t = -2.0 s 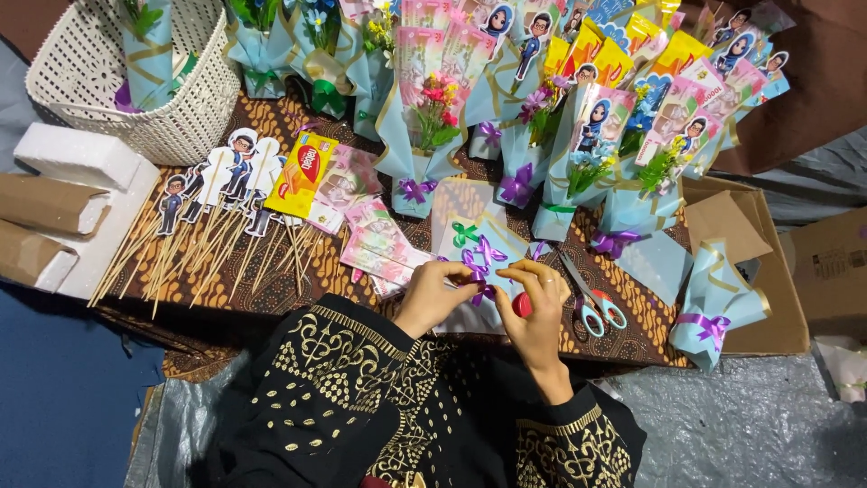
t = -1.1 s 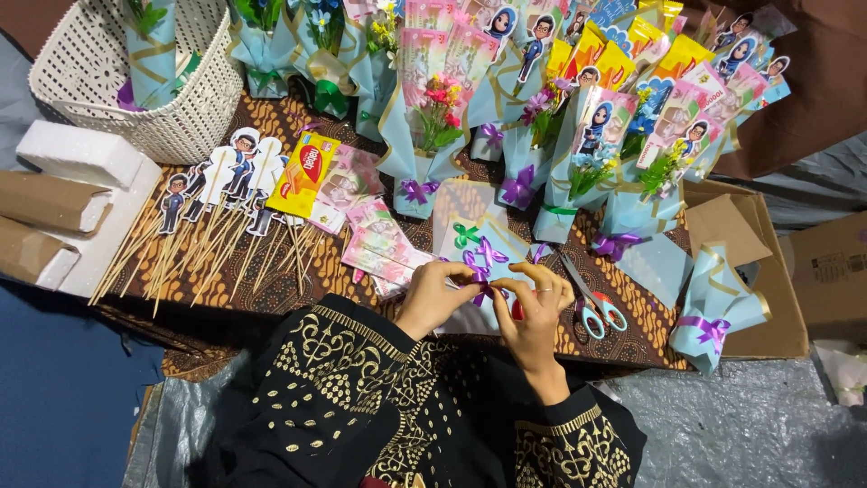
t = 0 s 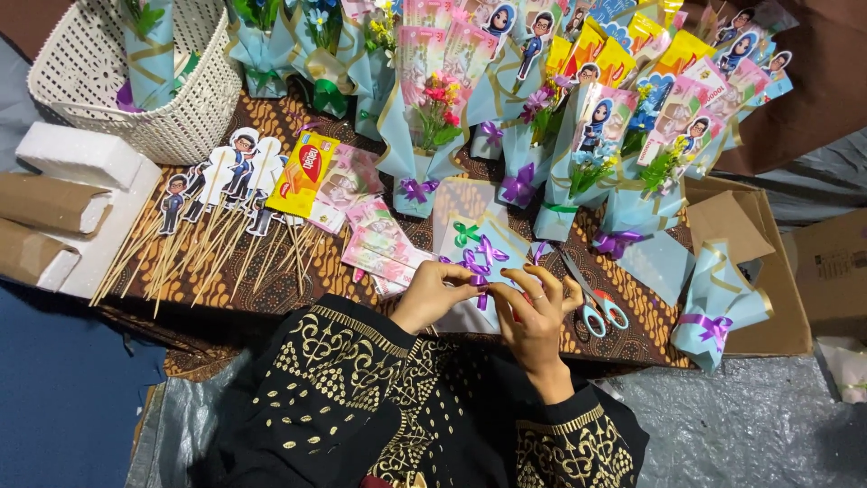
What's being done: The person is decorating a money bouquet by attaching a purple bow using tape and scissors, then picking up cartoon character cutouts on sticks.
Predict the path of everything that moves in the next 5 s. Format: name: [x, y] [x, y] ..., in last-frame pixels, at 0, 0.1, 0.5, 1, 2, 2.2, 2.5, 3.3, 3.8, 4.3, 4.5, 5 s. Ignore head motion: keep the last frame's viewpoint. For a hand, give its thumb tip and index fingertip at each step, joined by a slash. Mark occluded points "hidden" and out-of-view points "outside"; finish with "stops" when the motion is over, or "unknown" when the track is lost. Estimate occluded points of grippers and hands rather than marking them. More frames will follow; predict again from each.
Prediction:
left hand: [478, 292]/[478, 283] [478, 290]/[478, 282] [476, 277]/[475, 270] [476, 282]/[476, 276] [475, 277]/[477, 271] [475, 279]/[477, 257] [475, 281]/[477, 271] [484, 282]/[475, 262] [492, 286]/[488, 278] [484, 277]/[486, 285] [482, 276]/[483, 287] [474, 277]/[480, 287]
right hand: [494, 285]/[490, 286] [494, 284]/[488, 285] [508, 293]/[486, 277] [496, 281]/[496, 274] [482, 292]/[501, 262] [485, 293]/[499, 262] [496, 290]/[511, 255] [489, 286]/[515, 257] [496, 287]/[517, 261] [491, 288]/[514, 264] [489, 289]/[513, 269] [489, 287]/[515, 277]

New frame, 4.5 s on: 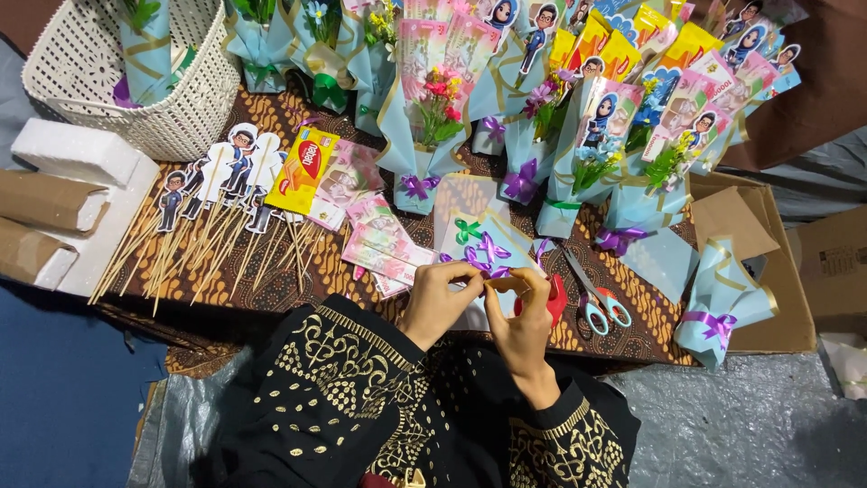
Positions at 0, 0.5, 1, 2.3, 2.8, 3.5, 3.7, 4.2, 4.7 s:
left hand: [482, 273]/[483, 284] [474, 274]/[480, 284] [469, 267]/[475, 274] [478, 275]/[483, 257] [483, 277]/[483, 272] [490, 269]/[496, 298] [486, 281]/[491, 288] [474, 267]/[466, 254] [475, 270]/[476, 255]
right hand: [489, 287]/[514, 267] [489, 284]/[515, 275] [492, 286]/[510, 266] [494, 283]/[522, 256] [490, 284]/[518, 255] [492, 288]/[511, 259] [494, 293]/[510, 269] [501, 282]/[500, 262] [486, 286]/[496, 265]

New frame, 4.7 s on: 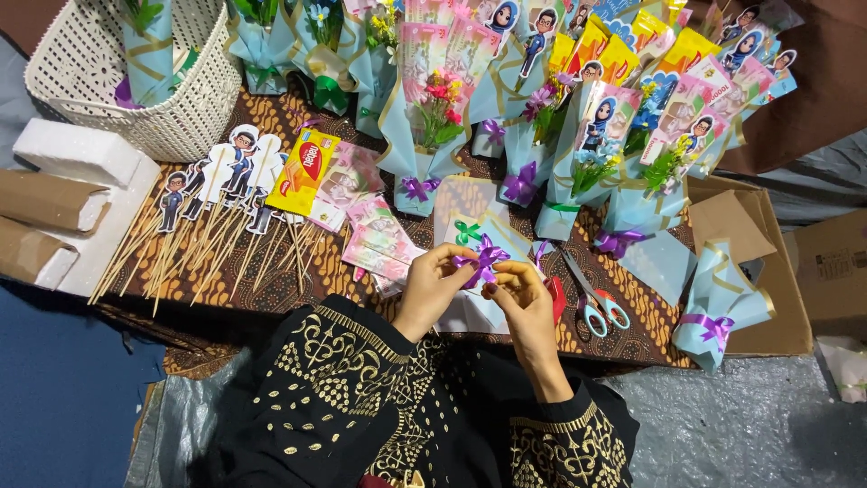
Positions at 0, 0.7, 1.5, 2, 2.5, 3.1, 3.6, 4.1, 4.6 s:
left hand: [476, 270]/[478, 256] [471, 269]/[474, 258] [475, 271]/[478, 260] [473, 272]/[478, 261] [471, 272]/[476, 260] [483, 283]/[490, 265] [478, 281]/[484, 272] stops
right hand: [487, 286]/[497, 265] [479, 283]/[485, 278] [487, 280]/[497, 279] [482, 282]/[506, 260] [486, 283]/[507, 252] [491, 279]/[511, 251] [487, 282]/[487, 272] [490, 278]/[502, 268] [487, 281]/[504, 258]

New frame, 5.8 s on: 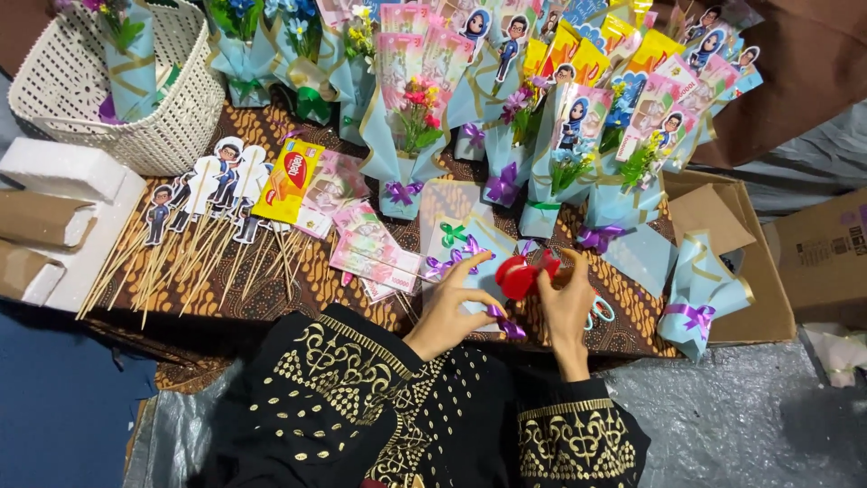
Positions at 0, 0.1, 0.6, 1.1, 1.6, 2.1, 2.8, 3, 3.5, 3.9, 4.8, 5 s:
purple ribbon bow: [505, 323] [509, 322] [494, 301] [464, 289] [449, 310] [437, 309] [444, 278] [434, 269] [458, 272] stops
red tape dispenser: [523, 274] [509, 275] [480, 266] [458, 263] [448, 286] [441, 284] [442, 271] [438, 264] [462, 269] [516, 300] [528, 289] [528, 289]
left hand: [503, 317]/[504, 312] [502, 314]/[504, 310] [483, 297]/[490, 288] [453, 282]/[464, 279] [438, 300]/[452, 303] [426, 297]/[439, 299] [436, 275]/[438, 270] [429, 266]/[430, 258] [451, 269]/[450, 263] [458, 274]/[457, 276] [453, 276]/[452, 269] [451, 273]/[451, 267]
right hand: [543, 274]/[563, 248] [527, 277]/[546, 248] [498, 268]/[506, 240] [475, 277]/[477, 259] [469, 300]/[467, 298] [479, 301]/[479, 308] [480, 286]/[471, 287] [472, 290]/[463, 288] [473, 276]/[503, 256] [526, 294]/[548, 271] [464, 290]/[466, 281] [453, 287]/[455, 277]

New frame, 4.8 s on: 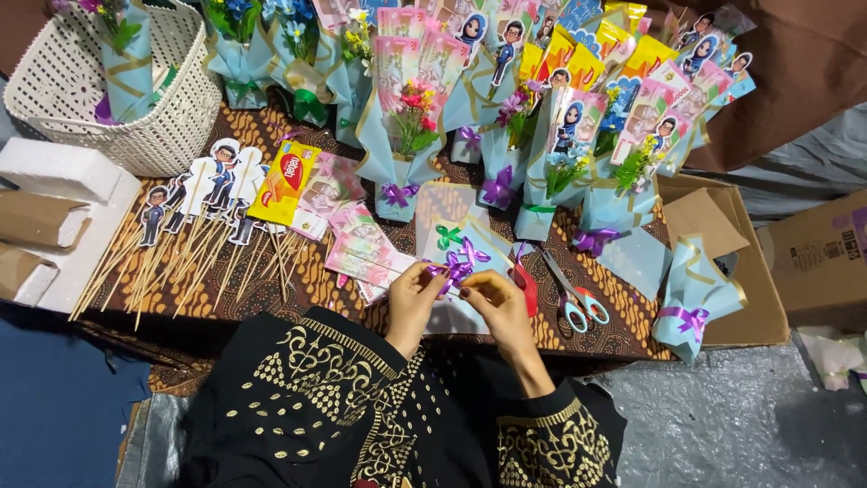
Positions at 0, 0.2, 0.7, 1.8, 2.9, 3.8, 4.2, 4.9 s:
left hand: [449, 277]/[448, 270] [446, 275]/[447, 269] [449, 274]/[449, 273] [458, 277]/[455, 271] [443, 268]/[441, 262] [454, 275]/[436, 247] [458, 282]/[447, 254] [459, 287]/[438, 255]
right hand: [460, 291]/[462, 282] [449, 288]/[451, 279] [450, 285]/[474, 263] [455, 283]/[480, 262] [458, 291]/[482, 271] [455, 298]/[457, 291] stops

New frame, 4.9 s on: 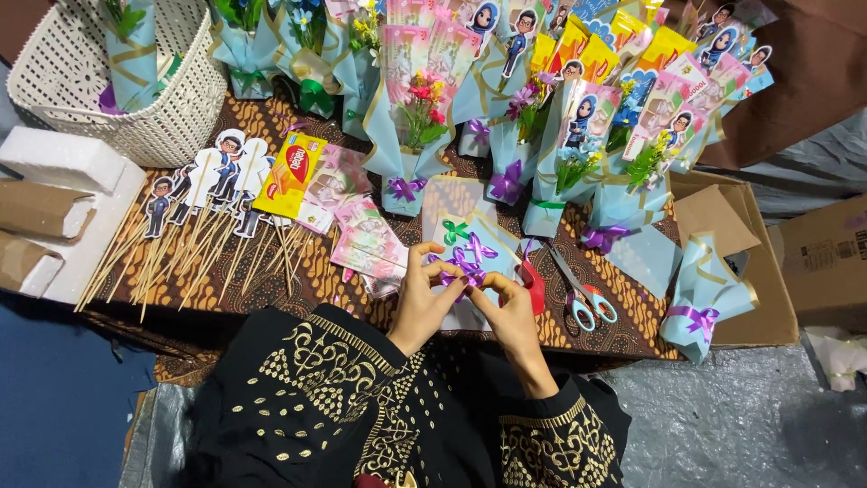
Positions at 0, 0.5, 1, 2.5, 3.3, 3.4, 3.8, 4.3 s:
purple ribbon bow: [466, 275] [474, 270] [458, 264] [443, 257] stops
scissors with light blue and red handles: [578, 291] [578, 291] [578, 291] [502, 298] stops
left hand: [464, 284]/[443, 252] [473, 287]/[450, 249] [458, 268]/[459, 265] [433, 264]/[426, 222] [438, 266]/[426, 214] stops
right hand: [465, 292]/[468, 290] [478, 282]/[479, 279] [482, 288]/[483, 272] [527, 339]/[512, 300] stops

